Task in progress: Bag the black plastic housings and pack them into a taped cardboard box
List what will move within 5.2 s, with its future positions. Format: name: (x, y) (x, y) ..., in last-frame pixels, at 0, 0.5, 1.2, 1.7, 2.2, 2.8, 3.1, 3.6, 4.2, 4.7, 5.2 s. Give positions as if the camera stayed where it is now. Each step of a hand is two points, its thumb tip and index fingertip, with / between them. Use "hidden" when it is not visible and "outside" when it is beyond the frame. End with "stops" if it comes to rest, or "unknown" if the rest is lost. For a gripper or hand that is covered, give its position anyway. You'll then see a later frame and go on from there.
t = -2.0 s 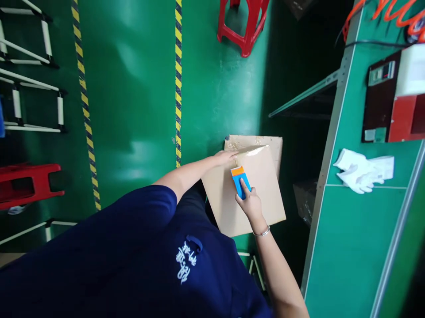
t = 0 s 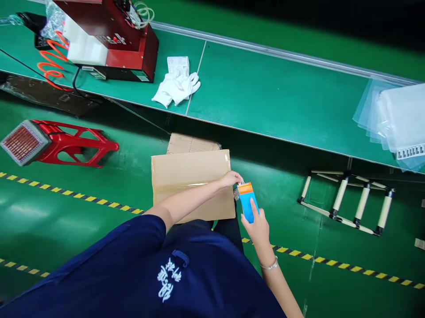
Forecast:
taped cardboard box: (193, 185) (196, 185) (196, 179) (195, 174) (196, 174) (203, 173) (203, 174) (204, 177) (188, 183) stops
blue and orange tape dispenser: (248, 201) (244, 200) (244, 282) (227, 262) (224, 244) (226, 243) (219, 245) (223, 265) (180, 245) (139, 216) (147, 203)
left hand: (244, 176)/(242, 179) (230, 147)/(227, 146) (244, 164)/(242, 168) (219, 156)/(216, 153) (218, 226)/(228, 228) (216, 230)/(223, 231) unknown
right hand: (246, 215)/(253, 201) (240, 213)/(247, 199) (237, 302)/(245, 280) (220, 276)/(230, 259) (216, 258)/(227, 242) (215, 254)/(225, 240) (225, 241)/(226, 237) (214, 278)/(228, 267) (170, 260)/(180, 246) (126, 227)/(143, 212) (137, 212)/(154, 200)

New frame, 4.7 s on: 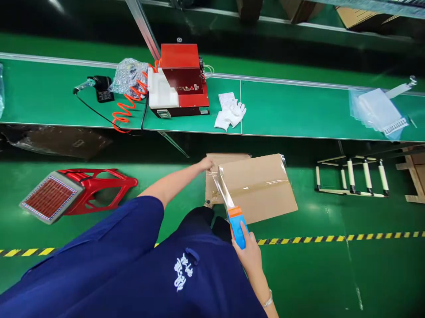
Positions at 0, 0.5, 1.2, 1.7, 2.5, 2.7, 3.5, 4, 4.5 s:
taped cardboard box: (258, 187) (258, 187) (256, 186) (257, 188) (267, 188) (275, 186) (284, 189) (290, 184) (272, 185)
blue and orange tape dispenser: (238, 226) (233, 215) (238, 268) (242, 241) (285, 117) stops
left hand: (221, 169)/(219, 171) (220, 163)/(218, 162) (227, 168)/(222, 167) (227, 168)/(222, 168) (231, 167)/(229, 166) (262, 161)/(260, 158) (274, 159)/(272, 159) (266, 166)/(262, 159) (261, 177)/(258, 169)
right hand: (233, 239)/(238, 222) (230, 225)/(236, 212) (235, 284)/(239, 266) (241, 236)/(245, 232) (295, 133)/(297, 124) (315, 197)/(307, 198) unknown

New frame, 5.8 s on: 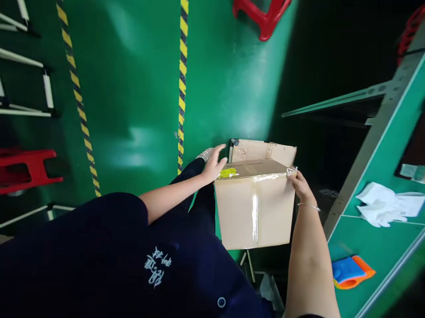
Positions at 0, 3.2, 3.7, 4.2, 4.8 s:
taped cardboard box: (255, 203) hidden (259, 214) (256, 217) (256, 217)
pair of white gloves: (380, 205) (366, 238) stops
small white label: hidden hidden hidden (377, 220) (385, 224)
right hand: (287, 174)/(288, 168) (379, 253)/(382, 243) (381, 218)/(367, 214) (376, 230)/(363, 223) (379, 229)/(369, 222)

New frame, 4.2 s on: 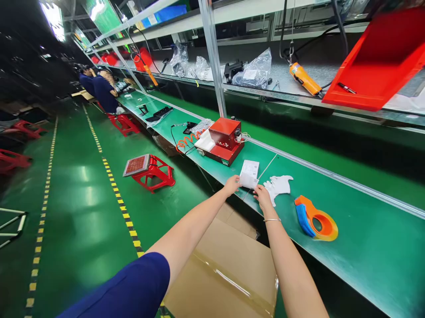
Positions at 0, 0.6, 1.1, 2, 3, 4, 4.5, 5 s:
taped cardboard box: (226, 272) (226, 272) (226, 272) (226, 272) (218, 256) (217, 251) stops
small white label: (248, 180) (247, 178) (247, 179) (204, 213) (169, 267) (174, 272) stops
left hand: (243, 183)/(241, 179) (245, 185)/(247, 176) (245, 184)/(246, 175) (196, 225)/(202, 212) (167, 269)/(167, 270) (171, 274)/(174, 276) (174, 275)/(175, 277) (172, 275)/(183, 264)
right hand: (255, 183)/(254, 187) (248, 183)/(246, 185) (248, 180)/(249, 184) (209, 221)/(215, 212) (191, 242)/(199, 232) stops

